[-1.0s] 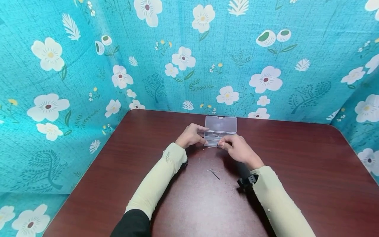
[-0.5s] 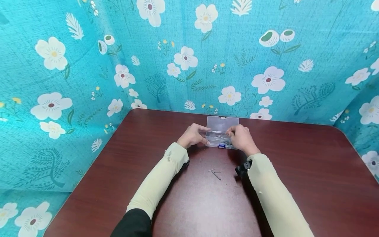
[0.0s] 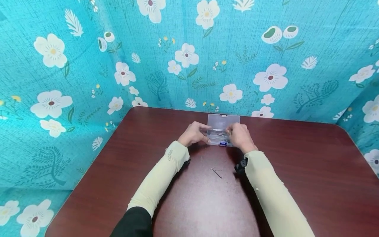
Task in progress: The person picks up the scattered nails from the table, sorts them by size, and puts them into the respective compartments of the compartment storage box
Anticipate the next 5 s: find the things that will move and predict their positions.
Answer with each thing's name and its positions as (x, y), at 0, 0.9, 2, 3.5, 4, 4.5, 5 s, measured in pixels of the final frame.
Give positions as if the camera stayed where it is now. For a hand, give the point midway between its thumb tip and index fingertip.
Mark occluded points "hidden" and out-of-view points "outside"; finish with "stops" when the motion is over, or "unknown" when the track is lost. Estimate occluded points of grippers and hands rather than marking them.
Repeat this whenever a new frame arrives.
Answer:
long dark nail: (217, 174) (217, 174) (217, 173) (225, 146) (229, 137) (226, 138) hidden
right hand: (230, 133) (234, 140) (226, 177) (236, 148) (239, 139) (237, 139) (235, 144)

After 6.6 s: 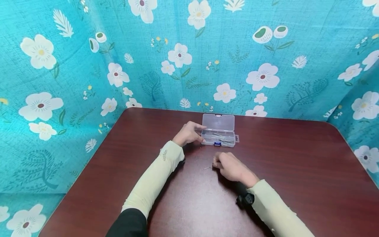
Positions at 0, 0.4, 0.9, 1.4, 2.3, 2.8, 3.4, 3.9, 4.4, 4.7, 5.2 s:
small thin nail: (213, 168) (214, 156) (213, 142) hidden hidden hidden hidden hidden hidden hidden hidden
small silver nail: (207, 168) (207, 168) (207, 168) (207, 168) (207, 168) (207, 168) (207, 168) (207, 167) (207, 166) (209, 162) (211, 155)
right hand: (221, 165) (220, 152) (218, 142) (216, 137) (215, 138) (213, 140) (212, 160) (211, 168) (214, 165) (214, 160) (214, 152)

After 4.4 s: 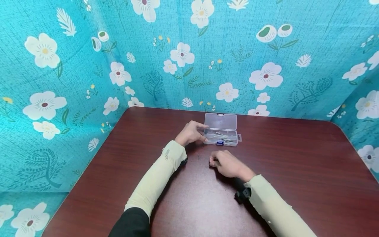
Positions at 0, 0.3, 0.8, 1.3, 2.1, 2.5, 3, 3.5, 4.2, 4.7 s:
small silver nail: (210, 165) (211, 161) (213, 155) (215, 144) hidden hidden hidden hidden hidden hidden
short dark nail: hidden hidden hidden hidden hidden (200, 157) (200, 157) (199, 156) (213, 147) hidden
right hand: (216, 164) (217, 159) (216, 152) (220, 142) (217, 138) (216, 137) (204, 156) (201, 159) (218, 150) (218, 139)

